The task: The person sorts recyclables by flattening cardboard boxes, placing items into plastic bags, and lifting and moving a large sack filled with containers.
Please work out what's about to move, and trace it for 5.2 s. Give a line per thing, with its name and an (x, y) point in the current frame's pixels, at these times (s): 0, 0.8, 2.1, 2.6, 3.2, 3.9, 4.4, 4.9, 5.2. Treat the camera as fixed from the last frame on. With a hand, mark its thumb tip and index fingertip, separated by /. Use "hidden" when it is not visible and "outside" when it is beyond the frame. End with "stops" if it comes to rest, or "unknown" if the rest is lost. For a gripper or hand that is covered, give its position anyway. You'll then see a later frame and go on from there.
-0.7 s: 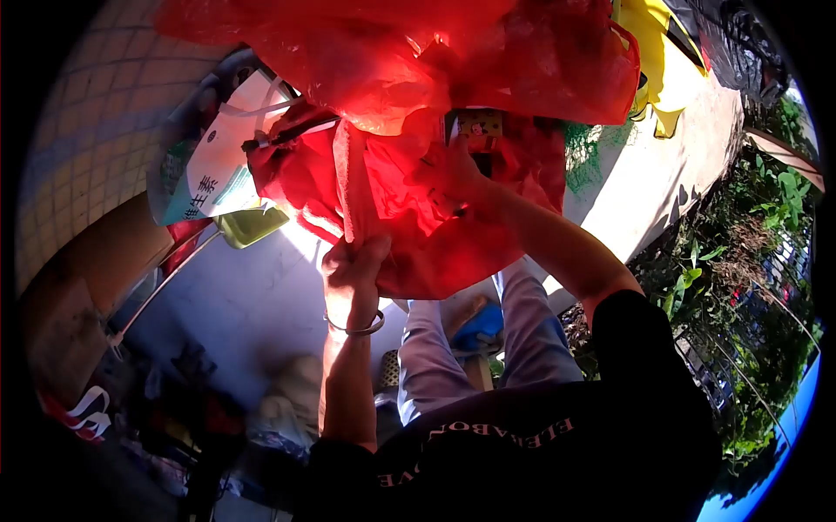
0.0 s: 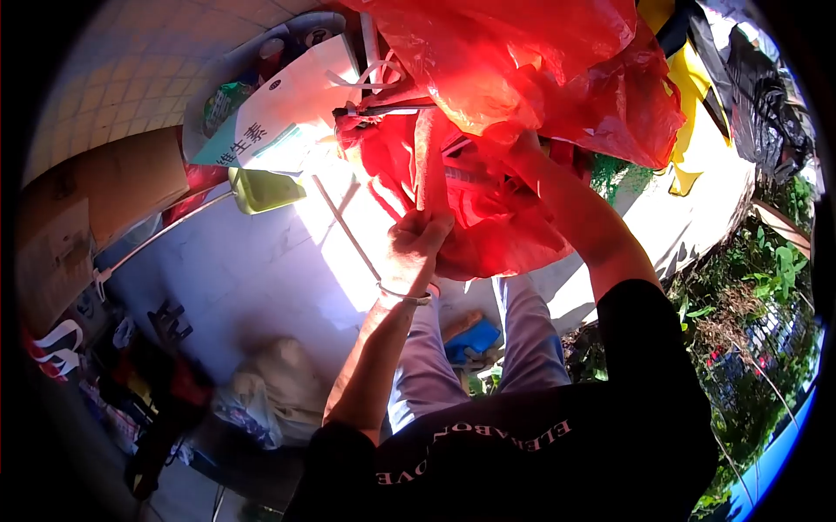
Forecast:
large green woven sack of bottles: (272, 391) (272, 391) (272, 391) (272, 391) (272, 391) (272, 391) (269, 390) (257, 423) (256, 428)
left hand: (443, 219)/(446, 217) (425, 288)/(401, 257) (319, 443)/(325, 440) (297, 444)/(303, 444) (236, 448)/(238, 446) (239, 418)/(243, 418) (255, 418)/(269, 419) (273, 474)/(274, 470) (285, 479)/(285, 475)
right hand: (478, 130)/(478, 111) (547, 206)/(549, 184) (215, 327)/(218, 323) (169, 357)/(172, 353) (149, 377)/(151, 374) (176, 401)/(177, 398) (216, 404)/(214, 399) (210, 447)/(210, 444) (210, 463)/(209, 461)

